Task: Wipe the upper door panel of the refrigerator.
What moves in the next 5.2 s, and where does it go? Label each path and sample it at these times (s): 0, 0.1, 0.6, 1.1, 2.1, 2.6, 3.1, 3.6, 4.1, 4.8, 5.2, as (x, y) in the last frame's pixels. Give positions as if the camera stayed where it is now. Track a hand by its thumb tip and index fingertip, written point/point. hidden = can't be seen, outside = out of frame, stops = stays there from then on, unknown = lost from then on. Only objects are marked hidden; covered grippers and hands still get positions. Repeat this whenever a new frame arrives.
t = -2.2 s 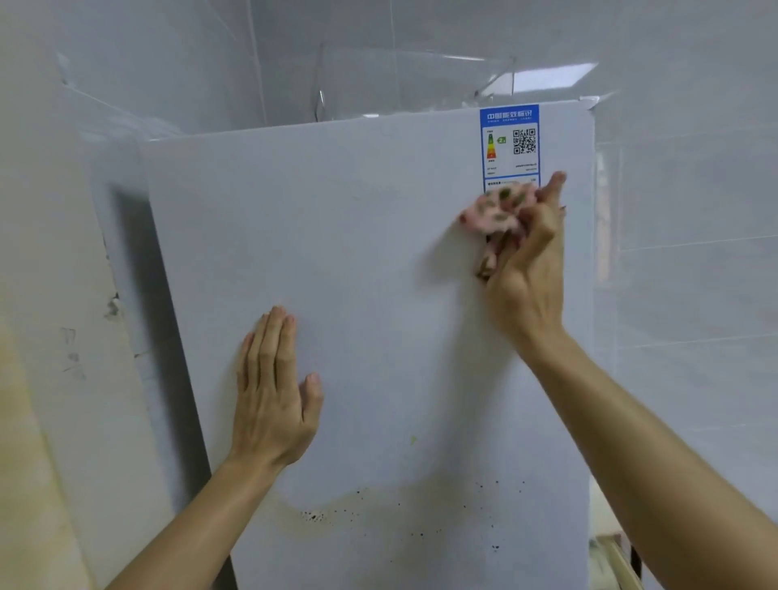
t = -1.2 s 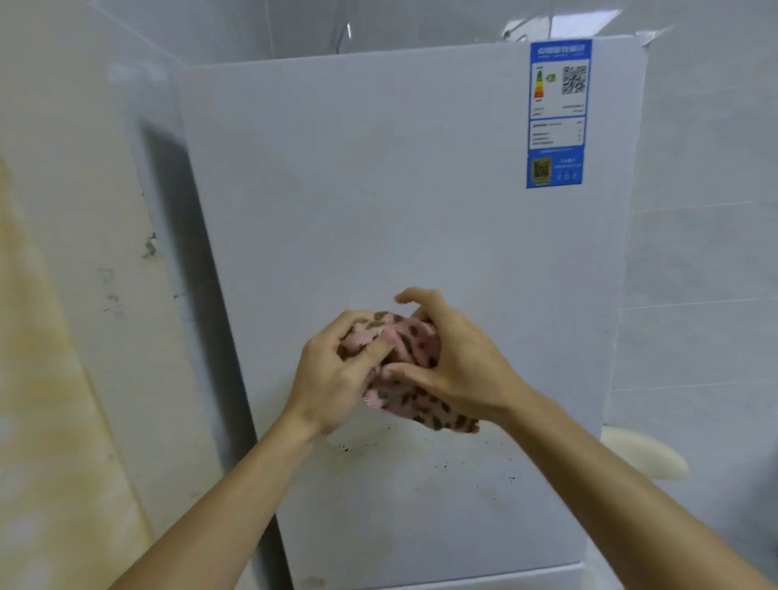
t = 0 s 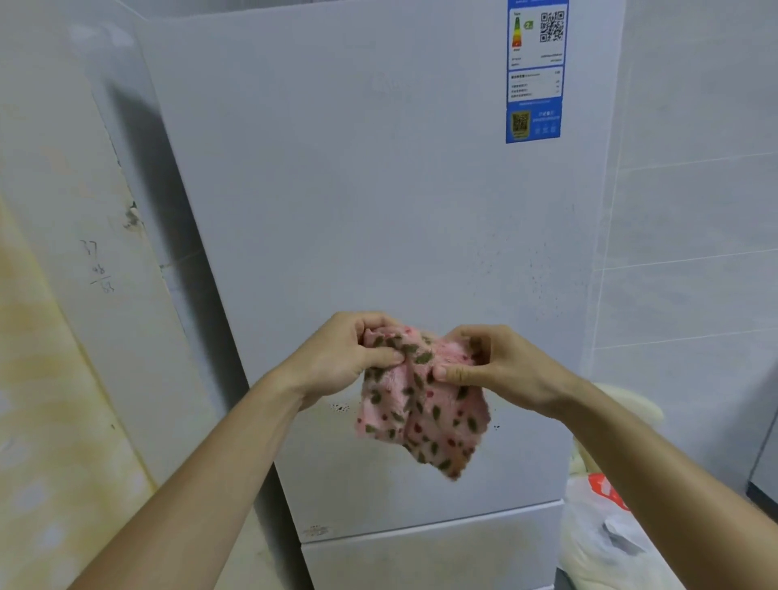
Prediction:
pink patterned cleaning cloth: (422, 395) (434, 378) (406, 286) (392, 249) (402, 229) (459, 213) (478, 314) (497, 208) (553, 132) (556, 233) (458, 242)
left hand: (399, 356)/(411, 346) (406, 335)/(410, 322) (299, 273)/(311, 260) (255, 283)/(241, 250) (303, 268)/(288, 224) (366, 264)/(353, 221) (374, 260)/(354, 217) (405, 250)/(390, 206) (424, 250)/(410, 207) (405, 255)/(399, 204) (351, 256)/(324, 212)
right hand: (434, 369)/(437, 362) (443, 347)/(447, 350) (428, 269)/(415, 246) (349, 270)/(390, 208) (379, 241)/(399, 193) (428, 226)/(445, 177) (460, 332)/(460, 287) (471, 212)/(499, 161) (528, 136)/(554, 85) (542, 224)/(588, 187) (436, 255)/(446, 206)

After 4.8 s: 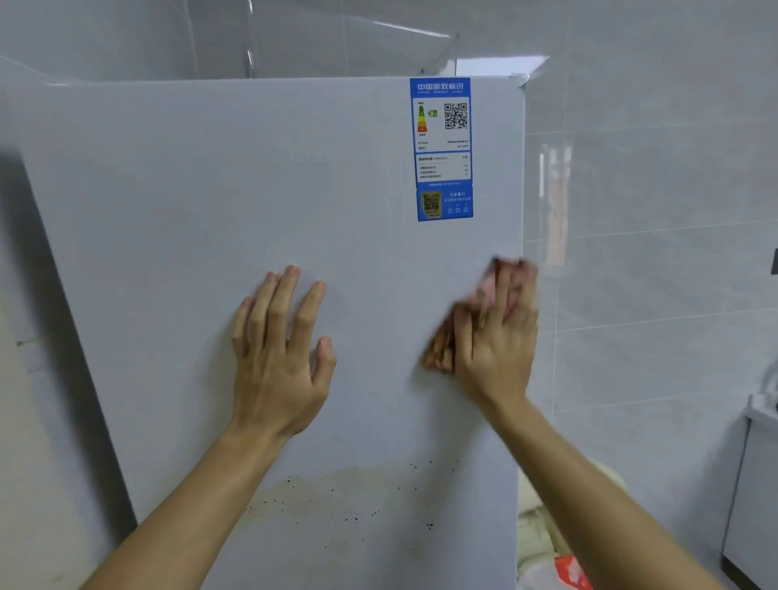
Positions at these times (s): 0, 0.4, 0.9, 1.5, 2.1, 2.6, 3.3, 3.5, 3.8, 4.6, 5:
pink patterned cleaning cloth: (480, 310) (375, 319) (372, 168) (441, 258) (422, 329) (284, 391) (225, 363) (277, 330) (290, 181) (151, 231) (223, 362)
left hand: (316, 332)/(308, 279) (256, 333)/(225, 285) (234, 344)/(208, 290) (211, 349)/(200, 294) (219, 348)/(201, 298) (221, 349)/(201, 298) (181, 364)/(150, 312) (172, 366)/(148, 310) (168, 369)/(120, 316) (102, 397)/(69, 327) (126, 396)/(80, 337)
right hand: (465, 301)/(510, 265) (353, 333)/(363, 280) (341, 168)/(372, 119) (420, 259)/(447, 213) (403, 336)/(423, 285) (280, 410)/(270, 363) (222, 378)/(217, 327) (280, 340)/(273, 287) (269, 194)/(305, 143) (151, 247)/(159, 187) (237, 371)/(204, 327)

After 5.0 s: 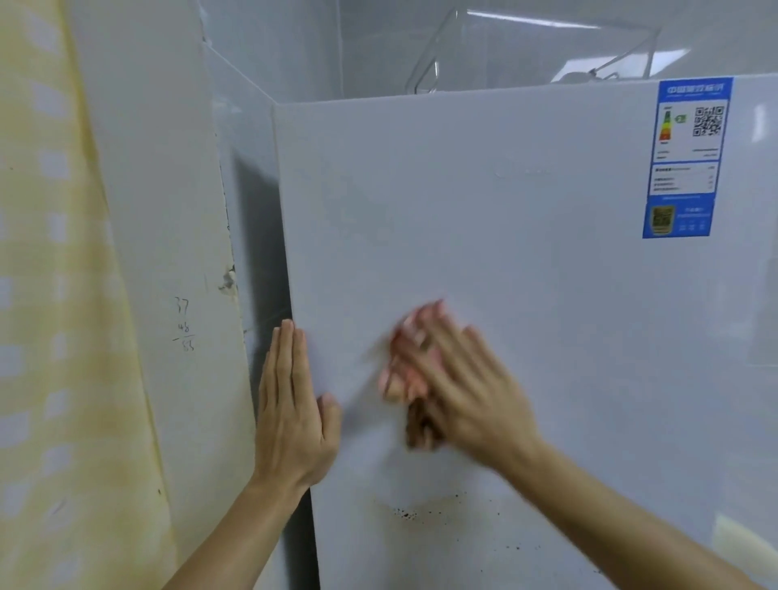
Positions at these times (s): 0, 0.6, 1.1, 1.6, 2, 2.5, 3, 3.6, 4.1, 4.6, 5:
pink patterned cleaning cloth: (416, 367) (347, 403) (340, 382) (390, 350) (343, 469) (576, 381) (523, 389) (416, 440) (651, 377) (441, 406) (678, 335)
left hand: (322, 389)/(291, 330) (309, 401)/(268, 336) (283, 415)/(267, 351) (293, 418)/(294, 361) (300, 427)/(302, 372) (350, 410)/(346, 359) (382, 402)/(373, 352) (381, 414)/(377, 356) (380, 411)/(375, 353) (396, 412)/(378, 352) (394, 412)/(377, 352)
right hand: (423, 377)/(405, 332) (351, 427)/(328, 380) (349, 397)/(337, 351) (410, 353)/(408, 317) (359, 485)/(334, 452) (537, 374)/(563, 330) (510, 411)/(530, 371) (420, 461)/(418, 421) (646, 407)/(696, 346) (466, 418)/(442, 385) (665, 365)/(711, 311)

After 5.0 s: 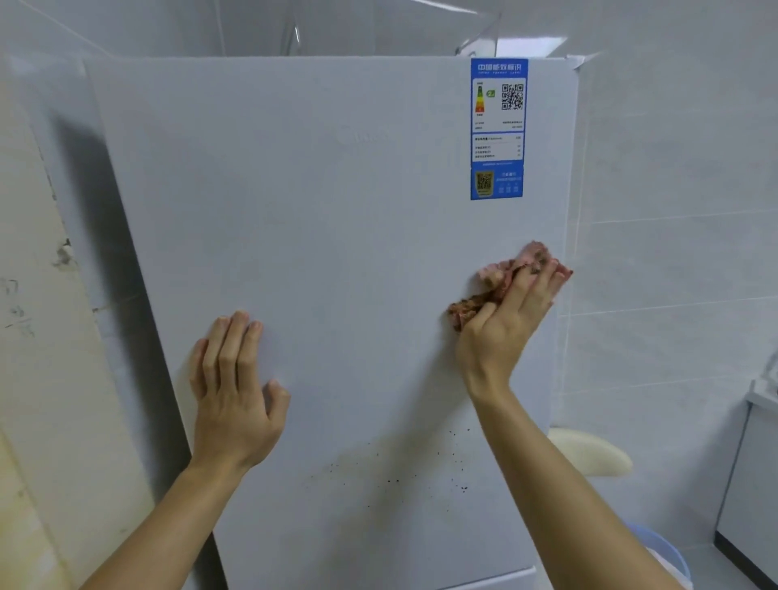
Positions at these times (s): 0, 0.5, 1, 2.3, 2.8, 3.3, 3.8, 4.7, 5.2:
pink patterned cleaning cloth: (508, 283) (389, 315) (324, 328) outside (227, 550) (205, 488) outside (279, 469) (296, 493)
left hand: (270, 376)/(247, 320) (259, 385)/(239, 327) (205, 424)/(185, 373) (189, 538)/(154, 511) (181, 545)/(153, 510) (173, 548)/(155, 511) (223, 562)/(210, 530) (249, 526)/(241, 500) (253, 522)/(245, 496)
right hand: (499, 309)/(531, 261) (414, 333)/(402, 285) (349, 356)/(338, 303) outside (246, 557)/(224, 535) (229, 490)/(193, 476) outside/(250, 586) (294, 494)/(293, 431) (297, 505)/(307, 468)

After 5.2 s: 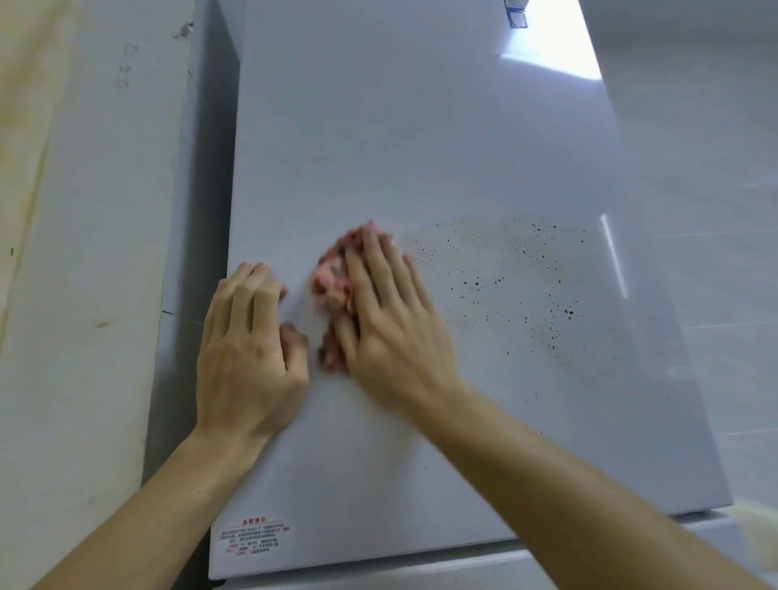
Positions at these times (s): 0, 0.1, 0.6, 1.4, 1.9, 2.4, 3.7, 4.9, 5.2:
pink patterned cleaning cloth: (344, 286) (358, 219) (380, 336) (436, 300) (466, 262) (482, 207) (539, 228) (637, 327) (623, 312)
left hand: (281, 327)/(277, 290) (283, 327)/(279, 288) (297, 321)/(295, 282) (324, 320)/(307, 285) (324, 317)/(311, 285) (335, 312)/(324, 276) (362, 305)/(337, 272) (371, 308)/(356, 269) (369, 313)/(354, 270)
right hand: (345, 304)/(363, 244) (357, 235)/(378, 183) (389, 356)/(391, 304) (429, 322)/(445, 260) (464, 277)/(484, 222) (478, 215)/(498, 165) (535, 231)/(558, 186) (638, 322)/(669, 283) (627, 301)/(649, 268)

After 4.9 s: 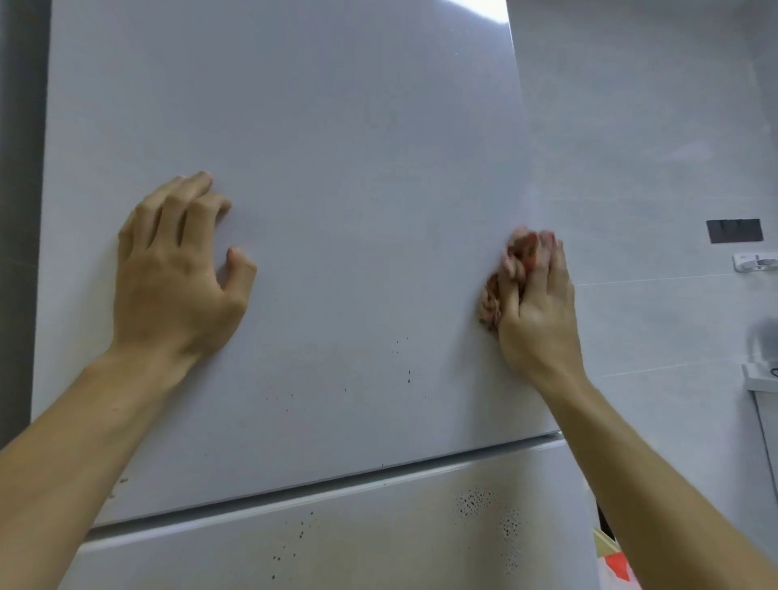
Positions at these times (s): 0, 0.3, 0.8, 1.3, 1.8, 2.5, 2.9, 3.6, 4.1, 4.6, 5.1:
pink patterned cleaning cloth: (511, 274) (502, 260) (494, 359) (519, 330) (506, 299) (503, 302) (504, 333) (419, 286) (392, 359) (360, 401) (343, 280)
left hand: (230, 248)/(214, 204) (228, 253)/(212, 205) (232, 255)/(215, 207) (248, 312)/(229, 252) (246, 310)/(227, 249) (211, 318)/(194, 266) (212, 321)/(193, 266) (212, 321)/(193, 265) (209, 319)/(193, 265) (169, 330)/(172, 269) (148, 335)/(159, 270)
right hand: (509, 268)/(541, 231) (502, 247)/(529, 217) (491, 363)/(519, 313) (513, 333)/(541, 287) (497, 299)/(514, 259) (492, 309)/(516, 264) (501, 332)/(535, 287) (408, 280)/(427, 226) (389, 358)/(403, 298) (366, 402)/(368, 338) (337, 279)/(358, 229)

